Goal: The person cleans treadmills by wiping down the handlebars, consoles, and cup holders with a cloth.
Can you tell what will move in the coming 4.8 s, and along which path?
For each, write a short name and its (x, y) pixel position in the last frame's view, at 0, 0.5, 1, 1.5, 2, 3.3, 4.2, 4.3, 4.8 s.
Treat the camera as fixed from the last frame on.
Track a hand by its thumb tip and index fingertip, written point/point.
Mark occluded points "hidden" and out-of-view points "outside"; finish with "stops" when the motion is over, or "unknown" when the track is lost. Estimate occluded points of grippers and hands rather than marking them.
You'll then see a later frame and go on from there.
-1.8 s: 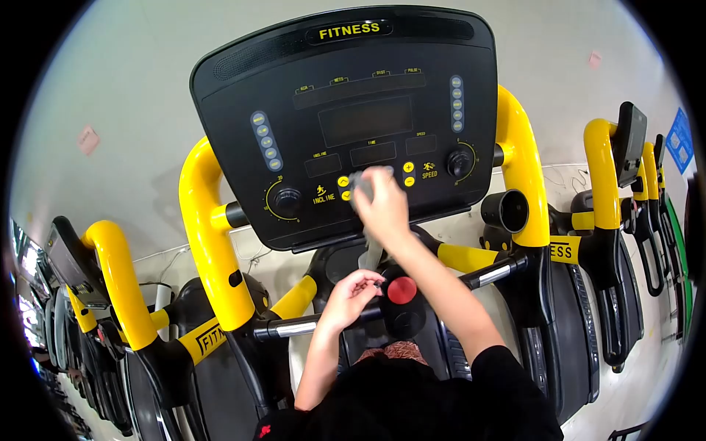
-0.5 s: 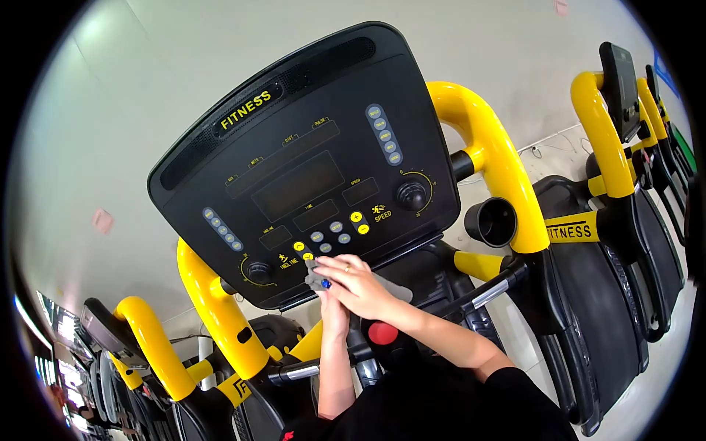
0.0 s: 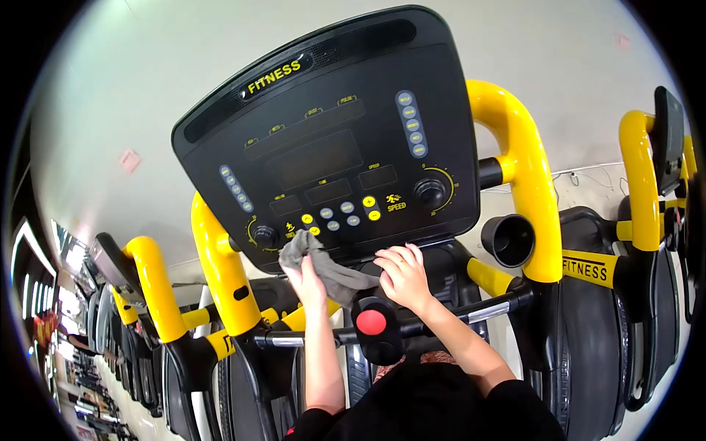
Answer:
grey cleaning cloth: (322, 268) (337, 243) (335, 241) (349, 239) (349, 239) (337, 248) (338, 247) (351, 243) (348, 241)
left hand: (311, 254)/(295, 240) (327, 240)/(316, 225) (340, 234)/(325, 224) (352, 232)/(340, 217) (346, 234)/(330, 218) (329, 234)/(319, 223) (333, 231)/(326, 221) (353, 236)/(345, 224) (347, 228)/(341, 216)
right hand: (384, 273)/(379, 262) (380, 273)/(379, 267) (381, 275)/(380, 268) (384, 276)/(380, 267) (385, 276)/(383, 270) (385, 277)/(384, 271) (385, 276)/(384, 270) (385, 277)/(384, 269) (398, 278)/(394, 270)

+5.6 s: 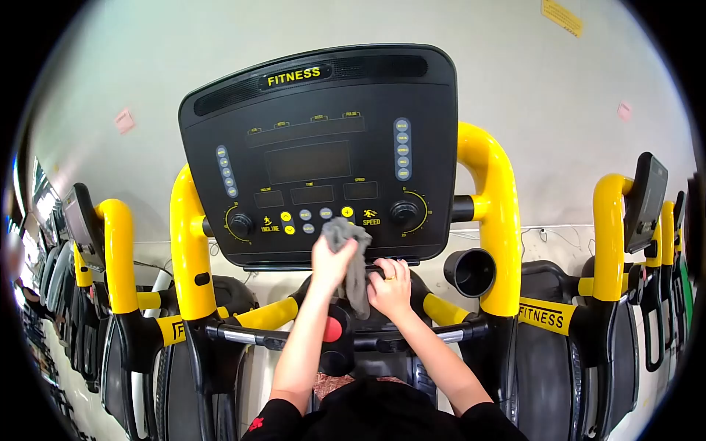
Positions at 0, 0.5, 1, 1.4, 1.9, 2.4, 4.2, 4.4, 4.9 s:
grey cleaning cloth: (352, 251) (355, 256) (364, 270) (368, 270) (375, 264) (380, 253) (382, 265) (313, 250) (223, 268)
left hand: (353, 239)/(348, 227) (351, 237)/(347, 224) (369, 256)/(367, 239) (375, 261)/(374, 245) (380, 252)/(379, 238) (390, 236)/(388, 224) (389, 233)/(386, 219) (302, 230)/(301, 218) (225, 255)/(224, 245)
right hand: (372, 284)/(373, 278) (373, 284)/(374, 279) (374, 285)/(375, 277) (375, 288)/(375, 279) (376, 286)/(376, 275) (380, 283)/(380, 271) (382, 280)/(380, 265) (375, 284)/(374, 280) (373, 279)/(372, 276)

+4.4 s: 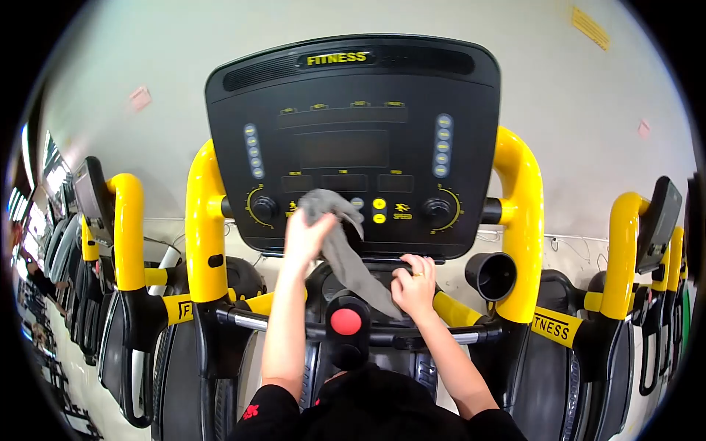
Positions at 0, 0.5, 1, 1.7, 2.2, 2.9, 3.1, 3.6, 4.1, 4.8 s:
grey cleaning cloth: (342, 240) (242, 251) (226, 237) (220, 232) (224, 204) (229, 226) (222, 229) (215, 237) (223, 215) (232, 239)
left hand: (332, 219)/(331, 206) (245, 238)/(244, 227) (216, 212)/(216, 202) (216, 209)/(219, 201) (220, 181)/(220, 174) (224, 208)/(225, 198) (219, 209)/(221, 200) (198, 197)/(203, 190) (218, 200)/(221, 189) (230, 221)/(230, 205)
right hand: (398, 279)/(399, 276) (396, 274)/(396, 271) (392, 275)/(391, 272) (386, 276)/(385, 273) (385, 275)/(384, 273) (379, 273)/(378, 271) (365, 271)/(365, 268) (276, 269)/(272, 255) (248, 275)/(242, 259) (256, 281)/(257, 279)

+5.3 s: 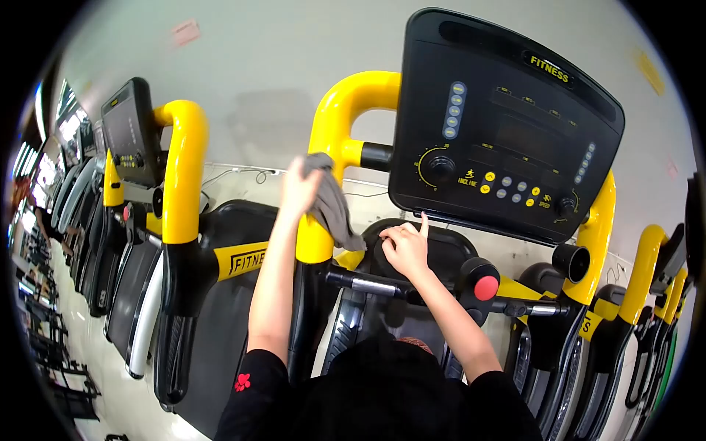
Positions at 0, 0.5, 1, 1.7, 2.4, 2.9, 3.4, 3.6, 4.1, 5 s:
grey cleaning cloth: (330, 201) (316, 247) (289, 360) outside outside outside (125, 440) (107, 422) (99, 377) (82, 303)
left hand: (323, 173)/(316, 163) (300, 232)/(292, 223) (264, 379)/(252, 378) outside outside outside (120, 439)/(120, 433) (103, 418)/(103, 412) (93, 374)/(94, 369) (78, 299)/(76, 294)
right hand: (386, 241)/(383, 240) (356, 303)/(351, 302) (358, 344)/(348, 343) outside outside outside outside/(126, 436) (109, 426)/(106, 415) (100, 379)/(101, 370) (84, 300)/(82, 294)

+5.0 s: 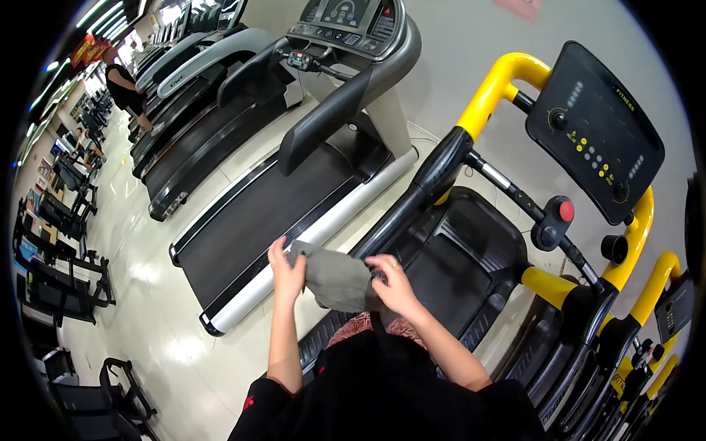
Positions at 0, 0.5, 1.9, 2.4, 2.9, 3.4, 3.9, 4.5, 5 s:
grey cleaning cloth: (336, 279) hidden (462, 164) (439, 178) (408, 197) (444, 151) (418, 187) (359, 245) (332, 278)
left hand: (303, 258)/(289, 240) (344, 274)/(338, 271) (465, 143)/(452, 125) (432, 188)/(416, 171) (415, 202)/(403, 194) (451, 150)/(442, 139) (432, 178)/(419, 172) (389, 236)/(370, 227) (345, 277)/(328, 269)
right hand: (374, 283)/(366, 264) (342, 268)/(333, 258) (458, 225)/(459, 208) (448, 198)/(445, 175) (424, 207)/(417, 186) (448, 148)/(447, 132) (429, 178)/(416, 162) (389, 234)/(368, 221) (353, 277)/(326, 264)

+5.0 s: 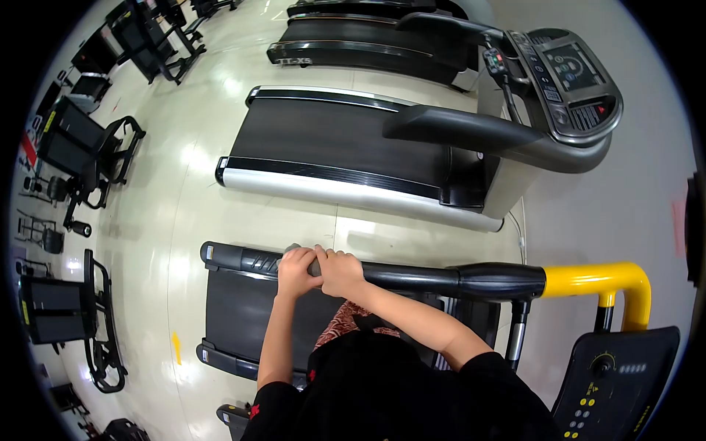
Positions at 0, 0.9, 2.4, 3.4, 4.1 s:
grey cleaning cloth: (313, 262) (302, 261) (427, 278) (440, 274) (301, 258)
left hand: (323, 273)/(318, 253) (313, 267)/(297, 250) (462, 296)/(467, 269) (456, 285)/(460, 268) (328, 274)/(324, 253)
right hand: (328, 279)/(321, 246) (311, 278)/(310, 256) (471, 292)/(475, 274) (451, 292)/(467, 265) (331, 281)/(329, 248)

